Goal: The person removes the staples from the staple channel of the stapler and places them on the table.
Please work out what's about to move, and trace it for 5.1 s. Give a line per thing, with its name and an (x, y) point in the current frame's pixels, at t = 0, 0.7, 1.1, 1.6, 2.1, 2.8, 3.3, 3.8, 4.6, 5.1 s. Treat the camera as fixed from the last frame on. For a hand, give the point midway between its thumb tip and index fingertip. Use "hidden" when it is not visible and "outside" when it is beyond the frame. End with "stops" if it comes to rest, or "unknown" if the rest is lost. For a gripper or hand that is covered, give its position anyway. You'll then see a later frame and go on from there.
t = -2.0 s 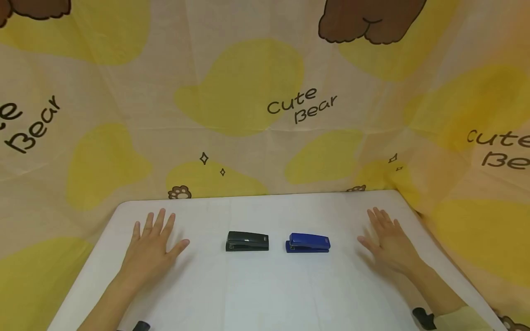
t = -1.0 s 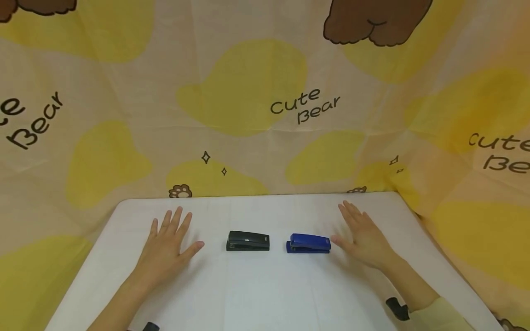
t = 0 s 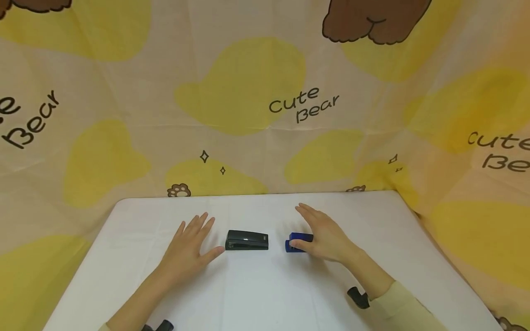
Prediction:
black stapler: (247, 240) (247, 240) (247, 240) (247, 240) (248, 240) (245, 245) (240, 251) (237, 253) (241, 263) (249, 269)
left hand: (215, 234) (224, 236) (228, 236) (230, 236) (227, 236) (226, 243) (220, 249) (218, 252) (221, 261) (229, 268)
right hand: (290, 226) (270, 234) (264, 236) (260, 240) (261, 243) (260, 249) (255, 254) (253, 255) (257, 265) (266, 273)

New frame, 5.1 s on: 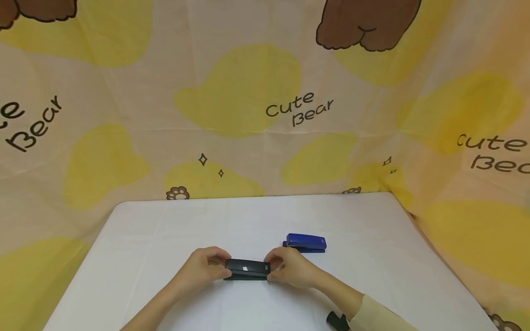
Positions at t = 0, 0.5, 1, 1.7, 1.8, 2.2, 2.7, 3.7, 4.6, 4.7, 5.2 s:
black stapler: (247, 269) (257, 275) (264, 278) (267, 277) (267, 277) (265, 277) (261, 274) stops
left hand: (228, 268) (237, 274) (245, 277) (247, 275) (247, 276) (247, 280) stops
right hand: (264, 273) (273, 279) (280, 280) (280, 276) (277, 275) (263, 272) (253, 274) (249, 277) (251, 275) (252, 274) (256, 272)

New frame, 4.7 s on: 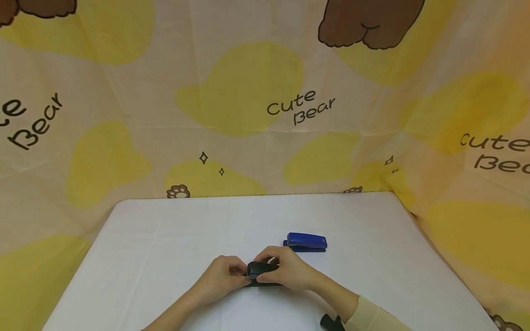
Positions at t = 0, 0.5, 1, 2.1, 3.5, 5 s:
black stapler: (262, 272) (262, 272) (263, 275) (273, 275) (279, 276) (286, 275)
right hand: (252, 273) (256, 271) (259, 269) (273, 265) (291, 263) (319, 267)

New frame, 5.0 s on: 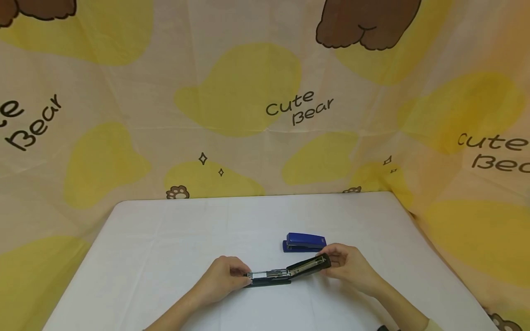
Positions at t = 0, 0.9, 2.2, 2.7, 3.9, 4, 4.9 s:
black stapler: (285, 275) (285, 276) (285, 275) (282, 276) (263, 281) (263, 281) (306, 269)
right hand: (318, 267) (319, 271) (306, 250) (290, 258) (264, 281) (264, 281) (257, 281)

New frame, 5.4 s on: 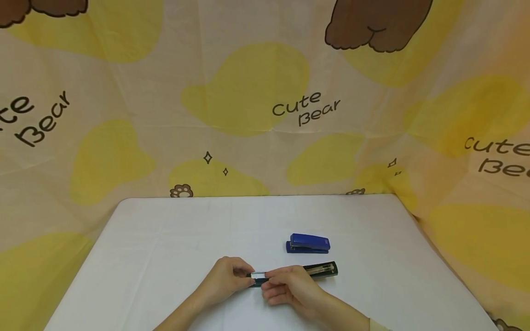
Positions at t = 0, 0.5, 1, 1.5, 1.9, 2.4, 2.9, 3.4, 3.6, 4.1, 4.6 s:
black stapler: (311, 270) (311, 271) (308, 271) (310, 270) (317, 269) (277, 279) (285, 277) (288, 276) stops
silver strip of staples: (259, 275) (260, 275) (257, 274) (257, 275) (264, 269) (277, 262) (294, 255) (310, 250) (319, 249) (336, 248) (354, 251)
right hand: (263, 280) (260, 278) (255, 278) (257, 277) (264, 271) (278, 264) (296, 256) (312, 253) (321, 252) (339, 250) (357, 254)

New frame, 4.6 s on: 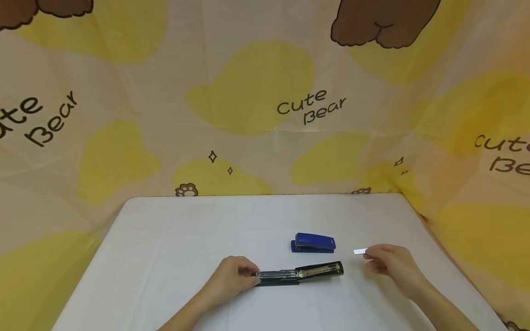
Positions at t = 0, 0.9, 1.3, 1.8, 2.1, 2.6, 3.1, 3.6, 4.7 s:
black stapler: (294, 275) (294, 275) (294, 275) (294, 275) (294, 276) (294, 275) (294, 276) (287, 271) (268, 265)
silver strip of staples: (360, 251) (369, 262) stops
left hand: (257, 280) (257, 280) (257, 280) (257, 280) (257, 280) (257, 280) (256, 280) (250, 276) (230, 268)
right hand: (363, 253) (372, 264) (374, 267) (373, 261) (364, 260) (345, 267) (334, 270) (326, 267) (304, 258)

